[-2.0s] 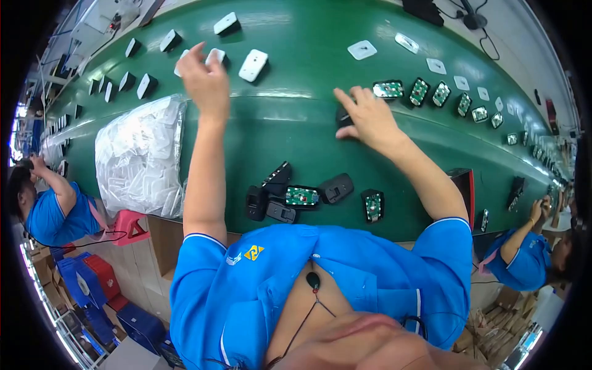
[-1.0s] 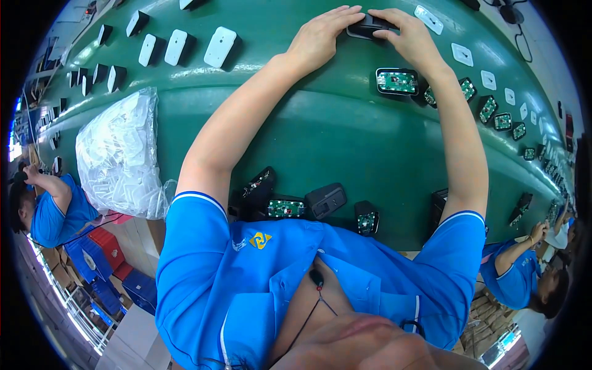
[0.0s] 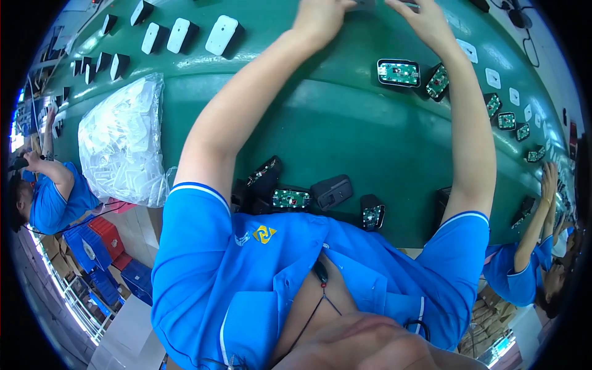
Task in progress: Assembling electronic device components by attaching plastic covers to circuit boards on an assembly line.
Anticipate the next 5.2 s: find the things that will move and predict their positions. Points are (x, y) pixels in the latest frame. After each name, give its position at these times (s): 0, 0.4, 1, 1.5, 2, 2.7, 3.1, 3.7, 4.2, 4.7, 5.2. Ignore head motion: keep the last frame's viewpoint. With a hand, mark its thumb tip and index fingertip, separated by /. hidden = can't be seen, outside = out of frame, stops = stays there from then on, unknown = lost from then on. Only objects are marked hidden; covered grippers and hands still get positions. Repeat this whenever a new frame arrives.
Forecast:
black housing with circuit board: (364, 4) (343, 2) (301, 3) stops
black housing with circuit board: (399, 73) (380, 64) (393, 133) (451, 52) (400, 11) (398, 15) (349, 4) (335, 19) (321, 36) stops
white plastic cover: (427, 11) (427, 11) (427, 11) (410, 11) hidden hidden (355, 17) (333, 21) (312, 27) stops
black housing with circuit board: (438, 81) (438, 81) (438, 81) (438, 81) (438, 81) (438, 81) (438, 81) (430, 116) (494, 66) (443, 29) (432, 33)
white plastic cover: (468, 51) (468, 51) (468, 51) (468, 51) (468, 51) (468, 51) (468, 51) (468, 51) (436, 30) (425, 26) (409, 23)
left hand: (349, 5)/(342, 1) (291, 5)/(286, 14) (376, 4)/outside (388, 22)/(387, 8) (373, 12)/outside (371, 21)/(377, 3) (334, 17)/(326, 17) (341, 27)/(326, 6) (417, 30)/(423, 18) (415, 26)/(430, 15) (404, 34)/(409, 25)
right hand: (396, 16)/(389, 2) (393, 80)/(383, 52) (392, 125)/(401, 101) (448, 75)/(452, 47) (408, 21)/(400, 2) (405, 13)/outside (402, 28)/(416, 28) (419, 121)/(421, 98) (479, 72)/(484, 50) (439, 30)/(436, 17) (436, 40)/(433, 29)

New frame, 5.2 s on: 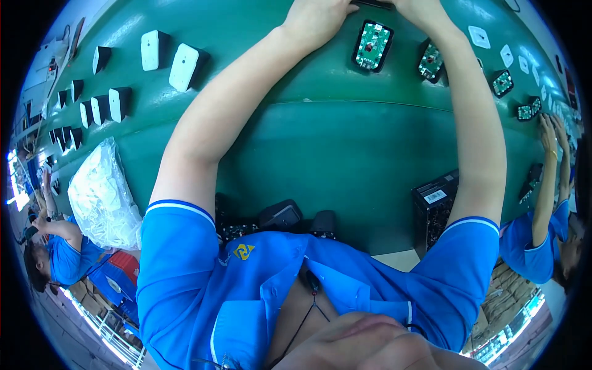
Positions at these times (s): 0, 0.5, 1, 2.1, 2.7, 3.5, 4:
black housing with circuit board: (372, 3) (305, 18) (287, 35) hidden (255, 38) stops
white plastic cover: outside (306, 5) (279, 26) (235, 34) stops
black housing with circuit board: (372, 45) (372, 45) (374, 53) (430, 180) (493, 48) (407, 5) (395, 1)
white plastic cover: (453, 28) (453, 28) (453, 28) (435, 25) (419, 10) hidden hidden
left hand: (347, 13)/(352, 0) (301, 5)/(296, 9) (269, 24)/(248, 23) (400, 20)/(399, 0) (388, 5)/outside (365, 0)/outside (374, 13)/outside
right hand: (390, 10)/outside (350, 22)/(375, 21) (361, 60)/(370, 16) (409, 186)/(420, 155) (487, 66)/(494, 35) (410, 9)/outside (396, 12)/(395, 5)

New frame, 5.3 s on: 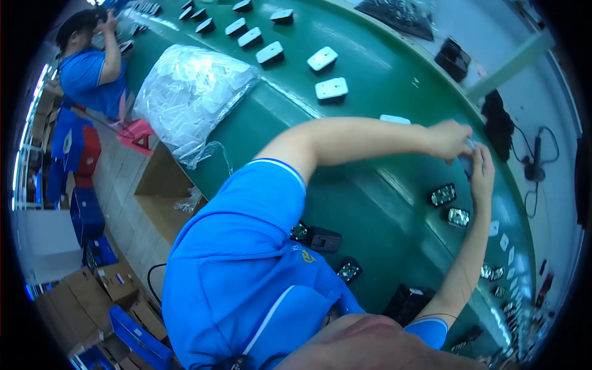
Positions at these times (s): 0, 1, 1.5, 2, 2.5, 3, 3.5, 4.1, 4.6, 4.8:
black housing with circuit board: (468, 155) (404, 109) (406, 102) stops
white plastic cover: (470, 145) (405, 98) (403, 91) stops
black housing with circuit board: (443, 194) (425, 183) (462, 239) (454, 277) (484, 213) (470, 188) (469, 187) (473, 168) (422, 137) (414, 131)
white plastic cover: (487, 213) (487, 213) (487, 213) (478, 200) (473, 194) hidden hidden (472, 174) (427, 131) (418, 123)
black housing with circuit board: (458, 217) (458, 217) (458, 217) (458, 217) (458, 217) (458, 217) (458, 217) (458, 217) (432, 176) (451, 195)
left hand: (467, 155)/(463, 147) (384, 79)/(377, 72) (403, 54)/(398, 45) (471, 187)/(466, 171) (462, 186)/(472, 180) (455, 174)/(473, 178) (455, 176)/(472, 178) (465, 169)/(461, 159) (423, 127)/(414, 124) (413, 116)/(404, 112)
right hand: (473, 150)/(469, 146) (427, 175)/(431, 187) (460, 244)/(471, 232) (450, 287)/(461, 278) (482, 222)/(491, 210) (471, 198)/(475, 186) (469, 194)/(476, 183) (477, 185)/(487, 174) (433, 186)/(445, 170) (449, 204)/(463, 193)

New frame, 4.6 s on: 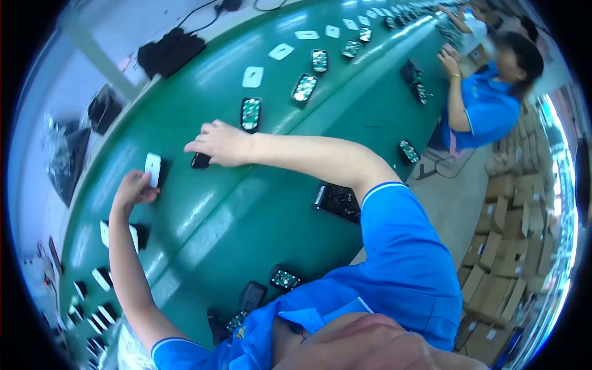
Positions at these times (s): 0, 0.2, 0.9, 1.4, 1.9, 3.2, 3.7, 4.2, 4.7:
black housing with circuit board: (162, 172) (160, 175) (150, 188) stops
white plastic cover: (153, 170) (151, 173) (140, 189) stops
black housing with circuit board: (201, 159) (211, 150) (333, 121) (334, 122) (294, 62) (214, 94) (218, 96) (186, 125) (189, 205)
white plastic cover: (253, 77) (253, 77) (253, 77) (247, 79) (232, 81) hidden hidden (191, 132) (177, 202)
black housing with circuit board: (250, 114) (250, 114) (250, 114) (250, 114) (250, 114) (250, 114) (250, 114) (250, 114) (231, 140)
left hand: (153, 169)/(152, 177) (146, 174)/(144, 183) (155, 125)/(142, 121) (239, 88)/(216, 85) (239, 92)/(223, 86) (203, 114)/(209, 90) (210, 110)/(211, 90) (191, 136)/(188, 138) (180, 199)/(178, 201)
right hand: (211, 159)/(192, 147) (217, 157)/(205, 137) (331, 117)/(334, 109) (336, 132)/(335, 115) (302, 71)/(294, 51) (222, 93)/(215, 84) (231, 92)/(227, 84) (212, 89)/(212, 83) (225, 132)/(228, 123)

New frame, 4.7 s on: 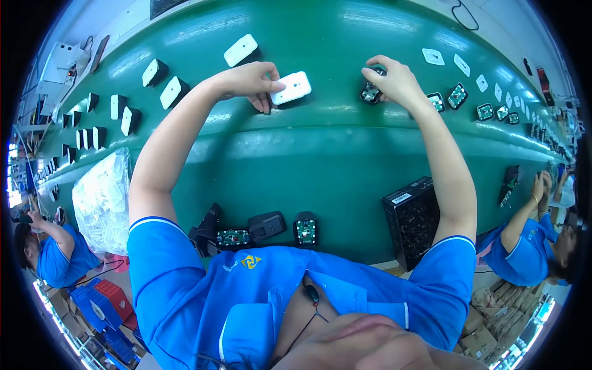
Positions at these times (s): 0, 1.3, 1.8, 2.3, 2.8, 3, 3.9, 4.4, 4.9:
black housing with circuit board: (374, 85) (438, 59) (422, 56) (417, 56) (414, 58) (413, 54) (363, 59) (359, 59) (350, 55)
white plastic cover: (433, 56) (417, 59) hidden hidden hidden hidden (356, 47) (352, 47) (343, 45)
black housing with circuit board: (434, 103) (434, 103) (434, 103) (434, 103) (434, 103) (434, 103) (380, 97) (387, 104) (465, 149)
left hand: (281, 87)/(275, 88) (410, 54)/(420, 44) (398, 55)/(416, 46) (397, 56)/(413, 46) (394, 56)/(408, 47) (392, 55)/(402, 40) (337, 40)/(329, 42) (330, 40)/(318, 38) (365, 1)/outside
right hand: (369, 74)/(373, 70) (446, 70)/(447, 55) (427, 61)/(426, 49) (421, 60)/(419, 50) (414, 57)/(413, 52) (408, 52)/(405, 42) (386, 79)/(393, 91) (398, 100)/(397, 93) (471, 161)/(481, 148)

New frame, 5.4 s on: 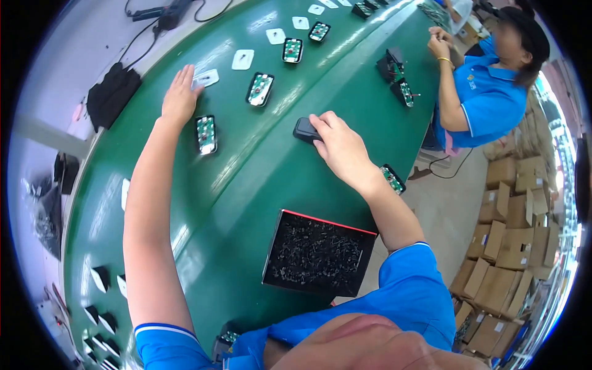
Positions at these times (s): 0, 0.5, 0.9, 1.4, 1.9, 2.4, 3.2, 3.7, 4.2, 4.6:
black housing with circuit board: (309, 130) (307, 79) (210, 77) (195, 99) (196, 102) (162, 122) (167, 198) stops
white plastic cover: (206, 79) (197, 94) (201, 98) (191, 106) (180, 115) (169, 124) (160, 197) (158, 185) stops
left hand: (199, 85)/(194, 70) (197, 102)/(187, 91) (186, 105)/(182, 86) (183, 117)/(187, 95) (190, 122)/(190, 103) (164, 133)/(159, 127) (154, 203)/(150, 219) (134, 347)/(132, 343) outside outside
right hand: (324, 143)/(317, 119) (313, 96)/(312, 69) (222, 80)/(212, 66) (211, 90)/(196, 85) (208, 98)/(193, 93) (179, 77)/(183, 64) (281, 261)/(266, 249) (331, 232)/(330, 225) (335, 207)/(340, 201) (350, 189)/(356, 189)

